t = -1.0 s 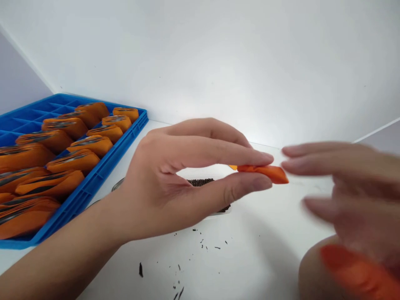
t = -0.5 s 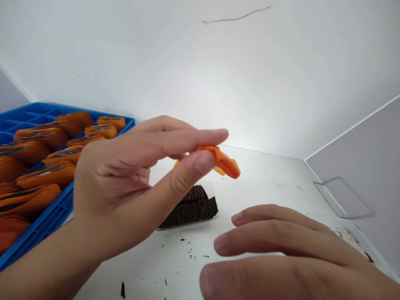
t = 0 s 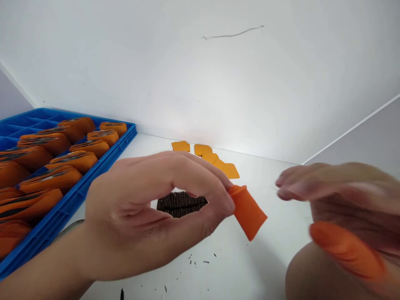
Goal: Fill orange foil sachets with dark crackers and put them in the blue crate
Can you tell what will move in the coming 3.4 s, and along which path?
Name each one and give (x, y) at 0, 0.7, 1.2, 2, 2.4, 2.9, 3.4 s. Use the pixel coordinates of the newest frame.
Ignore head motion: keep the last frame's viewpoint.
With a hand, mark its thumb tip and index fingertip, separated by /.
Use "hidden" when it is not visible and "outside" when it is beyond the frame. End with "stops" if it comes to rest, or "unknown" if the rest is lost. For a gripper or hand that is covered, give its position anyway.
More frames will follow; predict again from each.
orange rubber finger cot: (246, 209) (239, 209) (236, 209) (219, 193) (216, 184) (213, 177) (209, 168)
left hand: (228, 200)/(255, 215) (250, 235)/(247, 228) (247, 232)/(249, 194) (215, 176)/(214, 185) (208, 157)/(209, 171) (201, 160)/(186, 156) (188, 144)/(169, 131)

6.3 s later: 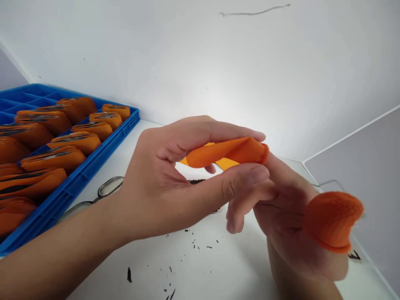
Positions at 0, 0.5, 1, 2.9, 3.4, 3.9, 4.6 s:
orange rubber finger cot: (228, 152) (209, 164) (218, 177) (260, 177) (267, 179) (253, 166) (245, 176)
left hand: (263, 172)/(262, 147) (246, 176)/(249, 136) (252, 206)/(278, 137) (269, 197)/(268, 173) (254, 188)/(271, 180) (245, 167)/(243, 162) (238, 176)/(252, 178)

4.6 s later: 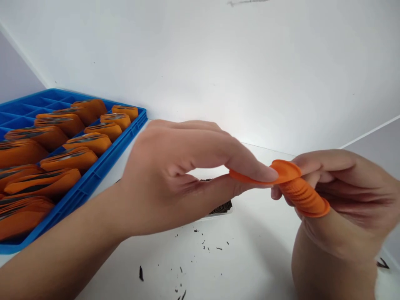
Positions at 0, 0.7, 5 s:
orange rubber finger cot: (266, 176) (258, 169) (250, 149)
left hand: (256, 176)/(275, 179) (262, 168)/(270, 166) (209, 130)/(196, 144)

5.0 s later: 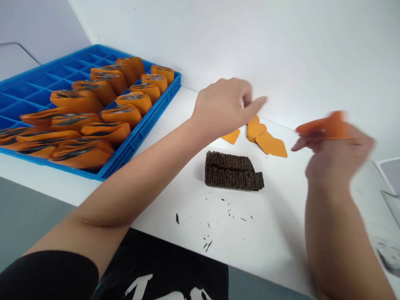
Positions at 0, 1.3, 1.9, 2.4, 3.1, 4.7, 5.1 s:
orange rubber finger cot: (312, 127) (291, 163) (295, 163) (291, 161) (311, 163) (274, 199) (261, 214)
orange foil sachet: (231, 135) (233, 111) (234, 128) (189, 127) (214, 130) (243, 189) (237, 212)
left hand: (265, 97)/(241, 114) (241, 99)/(232, 107) (231, 112)/(229, 131) (176, 128)/(183, 97) (219, 134)/(211, 139) (248, 218)/(249, 166) (252, 235)/(265, 197)
right hand: (346, 114)/(308, 132) (295, 157)/(292, 173) (289, 162)/(285, 163) (282, 165)/(284, 161) (298, 156)/(301, 165) (246, 199)/(254, 207) (235, 221)/(260, 228)

